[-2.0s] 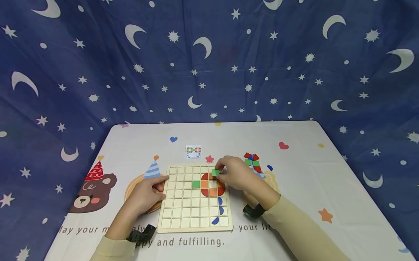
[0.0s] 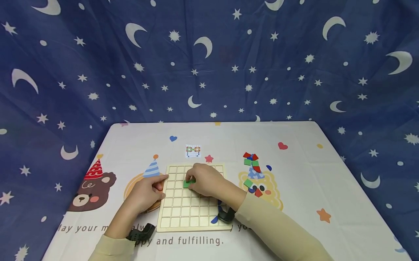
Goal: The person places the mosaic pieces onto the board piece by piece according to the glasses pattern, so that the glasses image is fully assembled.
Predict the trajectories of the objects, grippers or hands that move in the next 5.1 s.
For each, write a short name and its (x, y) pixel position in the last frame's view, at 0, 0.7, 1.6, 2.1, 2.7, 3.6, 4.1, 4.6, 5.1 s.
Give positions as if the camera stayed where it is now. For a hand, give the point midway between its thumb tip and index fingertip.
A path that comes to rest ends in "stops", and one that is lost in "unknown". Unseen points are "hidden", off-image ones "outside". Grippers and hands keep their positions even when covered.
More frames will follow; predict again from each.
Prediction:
red quarter-circle tile: (258, 193) hidden (258, 192) (258, 193) (254, 194) (244, 186) (220, 175) (195, 174) (187, 175)
right hand: (188, 185) (221, 176) (257, 192) (258, 196) (252, 196) (241, 188) (218, 177) (194, 176) (186, 178)

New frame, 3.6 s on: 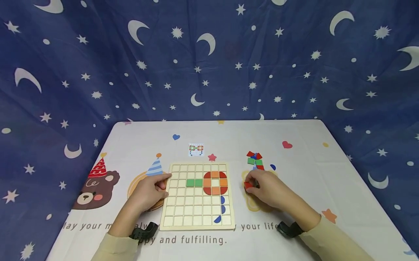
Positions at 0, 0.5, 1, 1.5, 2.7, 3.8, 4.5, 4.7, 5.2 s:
red quarter-circle tile: (248, 186) (224, 174) (198, 173) (190, 174) stops
right hand: (245, 188) (221, 176) (197, 175) (189, 177) (187, 175) (245, 171) (261, 171) (259, 170) (255, 171)

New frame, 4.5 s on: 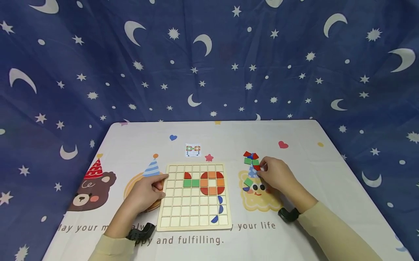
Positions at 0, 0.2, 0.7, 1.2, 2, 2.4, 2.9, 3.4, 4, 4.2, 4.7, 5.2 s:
red quarter-circle tile: (257, 167) (256, 168) (253, 168) (248, 169) (206, 184) (193, 188) (188, 191) stops
right hand: (257, 171) (256, 170) (251, 171) (246, 173) (205, 185) (191, 191) (187, 194) (187, 194) (187, 193) (192, 191) (220, 181) (242, 181)

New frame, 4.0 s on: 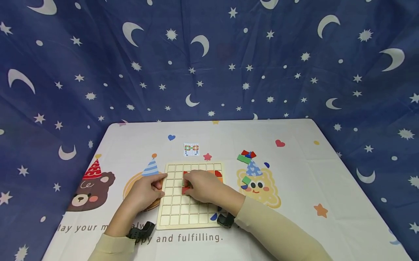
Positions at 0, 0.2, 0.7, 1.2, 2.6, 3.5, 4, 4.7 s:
green square tile: (246, 180) (246, 180) hidden hidden (243, 180) (193, 183) (179, 187) (177, 190)
right hand: (186, 192) (191, 190) (219, 180) (240, 179) (240, 181) (192, 184) (178, 189) (178, 191)

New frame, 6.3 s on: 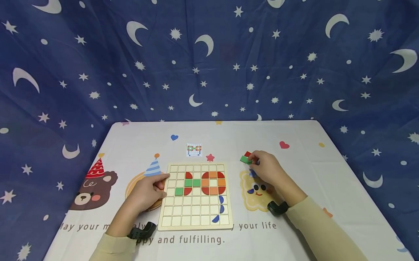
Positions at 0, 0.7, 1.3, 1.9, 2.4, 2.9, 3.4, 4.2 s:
red quarter-circle tile: (247, 154) (247, 155) (248, 154) (249, 155) (235, 158) (209, 170) (186, 179) (170, 190)
right hand: (249, 163) (247, 152) (248, 154) (249, 155) (236, 158) (211, 169) (187, 179) (173, 188)

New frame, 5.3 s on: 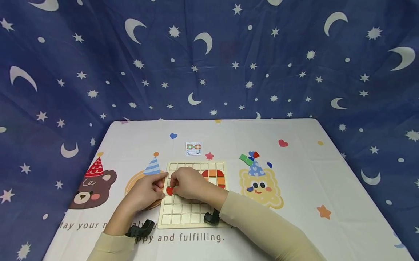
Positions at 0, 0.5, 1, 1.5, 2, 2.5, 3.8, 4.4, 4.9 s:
green square tile: (249, 162) (249, 162) (249, 162) (249, 162) (249, 162) (249, 162) (249, 162) (248, 164) (237, 167)
right hand: (173, 190) (168, 190) (169, 190) (172, 185) (197, 180) (223, 175) (248, 164) (247, 165) (236, 169)

